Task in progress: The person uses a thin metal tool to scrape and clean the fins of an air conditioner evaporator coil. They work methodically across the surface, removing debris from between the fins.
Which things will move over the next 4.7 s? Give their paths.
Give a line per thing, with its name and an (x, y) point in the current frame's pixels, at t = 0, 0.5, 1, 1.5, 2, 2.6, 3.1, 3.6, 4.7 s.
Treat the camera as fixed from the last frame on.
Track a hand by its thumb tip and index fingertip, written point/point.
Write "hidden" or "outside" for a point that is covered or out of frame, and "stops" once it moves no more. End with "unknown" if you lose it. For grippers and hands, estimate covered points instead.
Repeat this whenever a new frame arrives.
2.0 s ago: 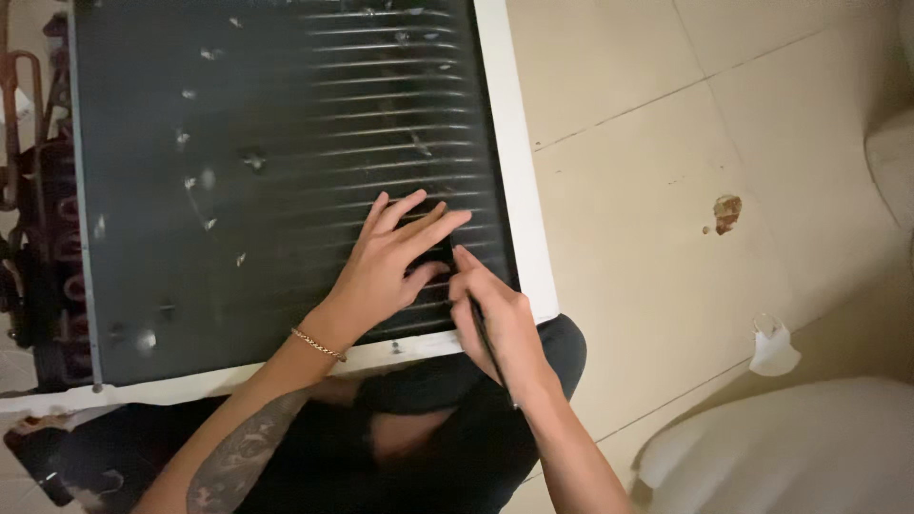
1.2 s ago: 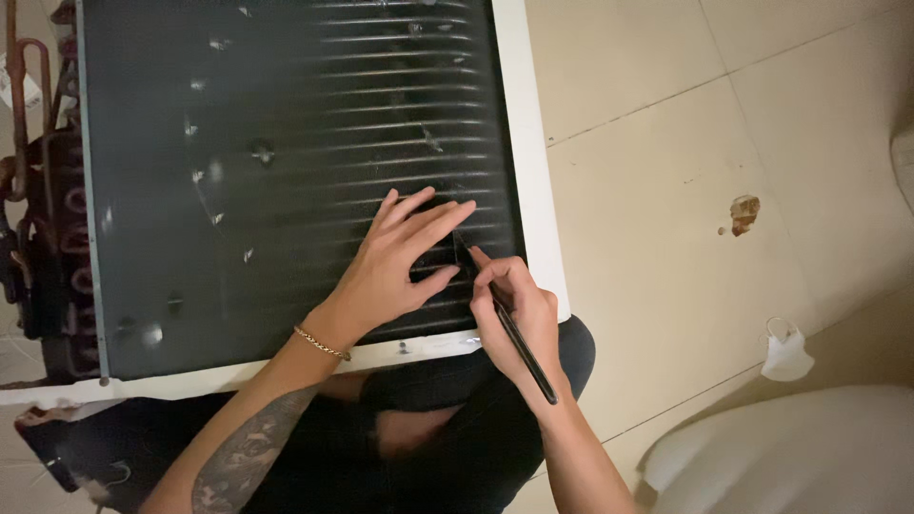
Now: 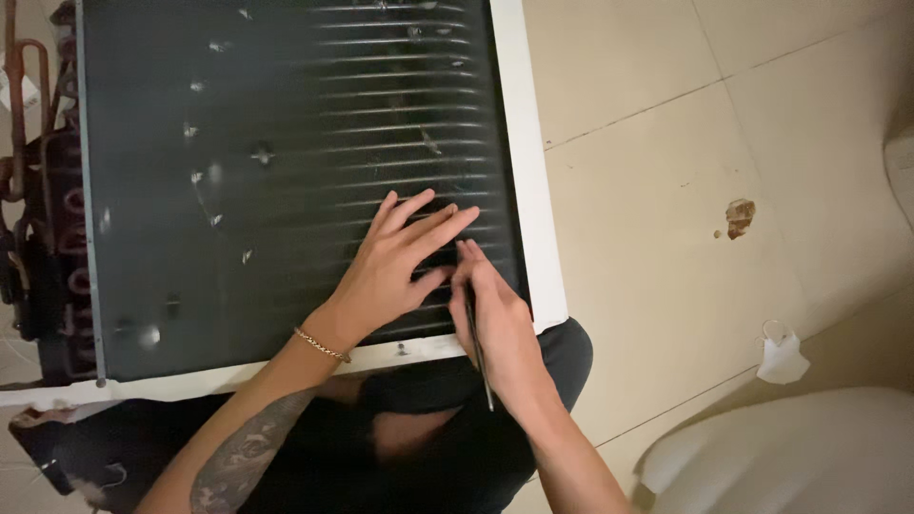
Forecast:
thin black metal tool: (474, 331) (503, 328) (473, 327) (364, 346) (292, 353) (280, 367) (278, 363) (282, 361) (261, 358)
small black plastic piece: (437, 258) (435, 260) (245, 270) (210, 298) (218, 291) (226, 302) (224, 294) (241, 296) (238, 292)
left hand: (450, 270)/(475, 212) (455, 270)/(470, 208) (287, 292)/(251, 208) (249, 310)/(220, 232) (248, 308)/(226, 227) (253, 321)/(239, 243) (247, 299)/(237, 233) (252, 299)/(261, 250) (251, 297)/(254, 243)
right hand: (476, 289)/(467, 283) (479, 297)/(474, 298) (448, 292)/(441, 291) (343, 306)/(332, 304) (271, 315)/(258, 311) (256, 330)/(246, 327) (259, 330)/(247, 324) (257, 321)/(256, 330) (249, 320)/(232, 313)

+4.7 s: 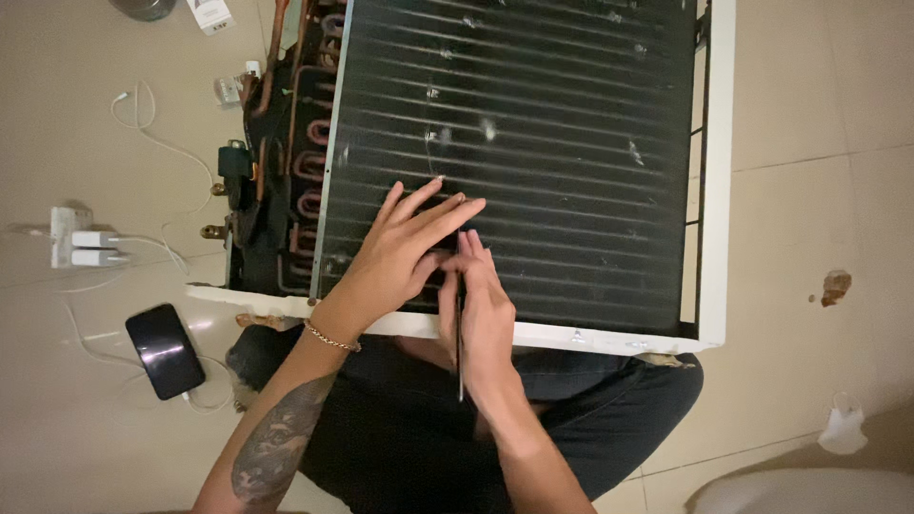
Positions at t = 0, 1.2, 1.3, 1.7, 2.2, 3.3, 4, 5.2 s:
thin black metal tool: (460, 311) (467, 309) (476, 314) (482, 322) (478, 320) stops
right hand: (454, 273)/(443, 263) (461, 276)/(452, 272) (464, 283)/(449, 281) (477, 280)/(461, 277) (471, 282)/(456, 278) (470, 280)/(457, 276) (461, 276)/(450, 268) (462, 286)/(449, 286)

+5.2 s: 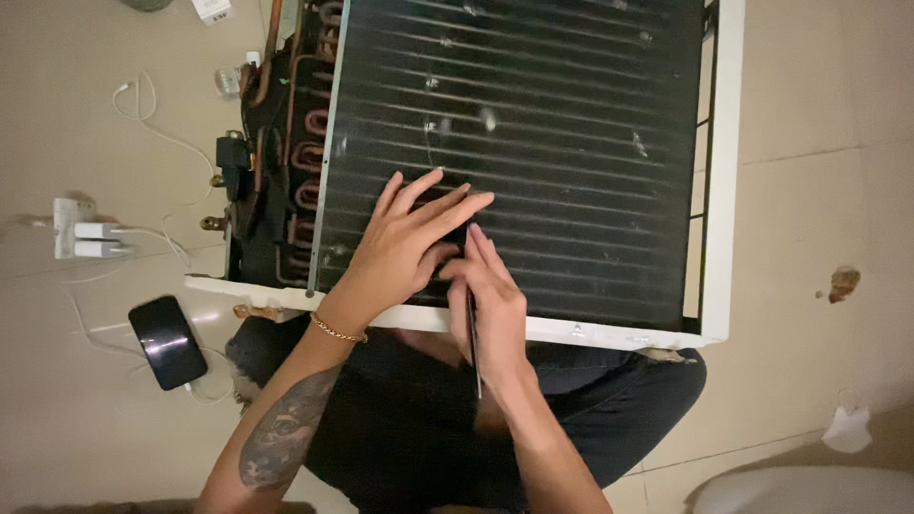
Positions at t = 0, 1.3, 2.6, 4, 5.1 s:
thin black metal tool: (471, 308) (455, 278) (441, 266) (443, 261) (439, 271)
small black plastic piece: (450, 238) (408, 200) (418, 200) stops
left hand: (454, 246)/(486, 196) (424, 222)/(438, 140) (425, 212)/(450, 149) stops
right hand: (460, 278)/(447, 277) (441, 243)/(431, 228) (432, 239)/(424, 238) (438, 239)/(429, 235) (432, 232)/(422, 222)

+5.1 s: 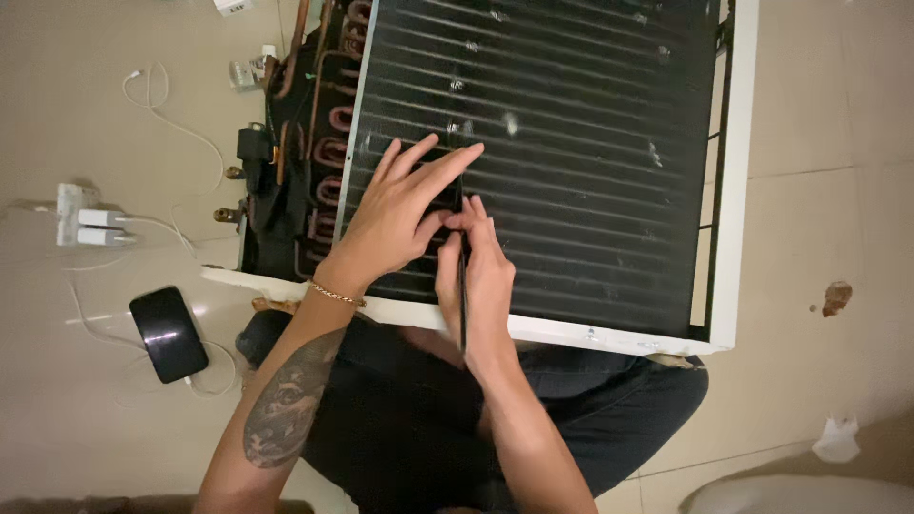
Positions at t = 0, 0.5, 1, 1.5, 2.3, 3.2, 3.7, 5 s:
right hand: (457, 232)/(448, 222) (466, 244)/(450, 244) (470, 243)/(458, 233) (469, 244)/(457, 234) (465, 254)/(454, 244) (460, 249)/(451, 241) (465, 237)/(454, 226) (468, 247)/(461, 237)

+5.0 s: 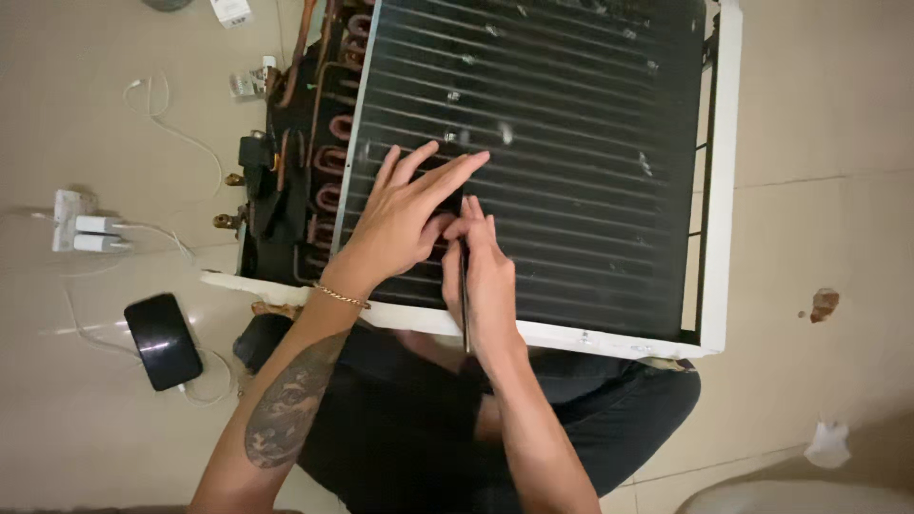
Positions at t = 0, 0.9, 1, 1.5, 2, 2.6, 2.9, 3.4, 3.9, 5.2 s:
thin black metal tool: (464, 266) (462, 336) (447, 348) (411, 356) (409, 354) (397, 343) (403, 359) (400, 358) (400, 350) (387, 338)
small black plastic piece: (447, 204) (378, 255) (369, 261) (374, 269) stops
left hand: (442, 221)/(480, 159) (399, 285)/(419, 208) (390, 285)/(410, 214) (384, 291)/(402, 221) (385, 285)/(413, 226) (377, 282)/(414, 231) (388, 284)/(413, 228) (387, 286)/(410, 228) (381, 285)/(411, 229) (375, 286)/(413, 232)
right hand: (466, 251)/(459, 241) (453, 294)/(439, 285) (436, 311)/(424, 303) (395, 322)/(388, 310) (394, 320)/(384, 314) (394, 307)/(389, 303) (387, 326)/(384, 310) (387, 321)/(384, 309) (388, 314)/(383, 302) (381, 303)/(379, 287)

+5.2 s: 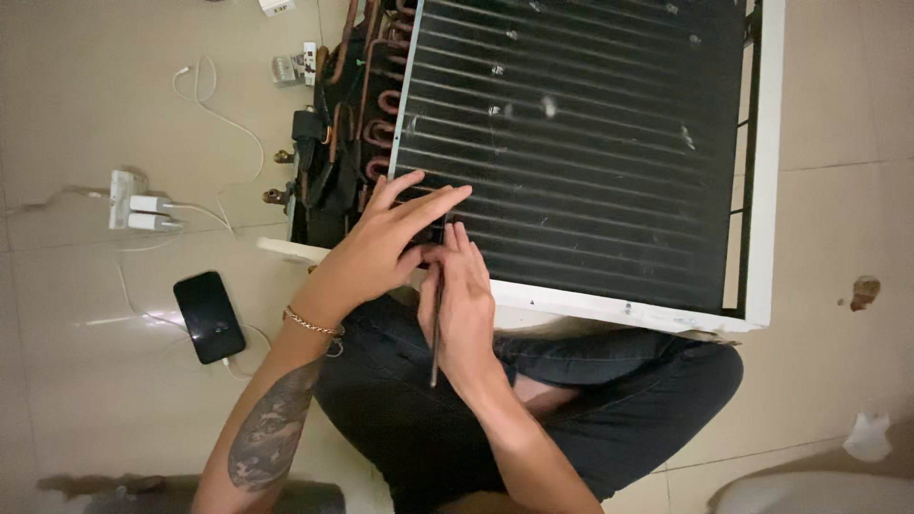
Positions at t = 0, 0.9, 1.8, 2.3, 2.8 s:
thin black metal tool: (438, 298) (463, 321) (458, 317) (445, 301) (450, 316)
right hand: (433, 265)/(431, 249) (451, 282)/(443, 283) (448, 282)/(438, 277) (437, 270)/(432, 266) (446, 284)/(441, 278)

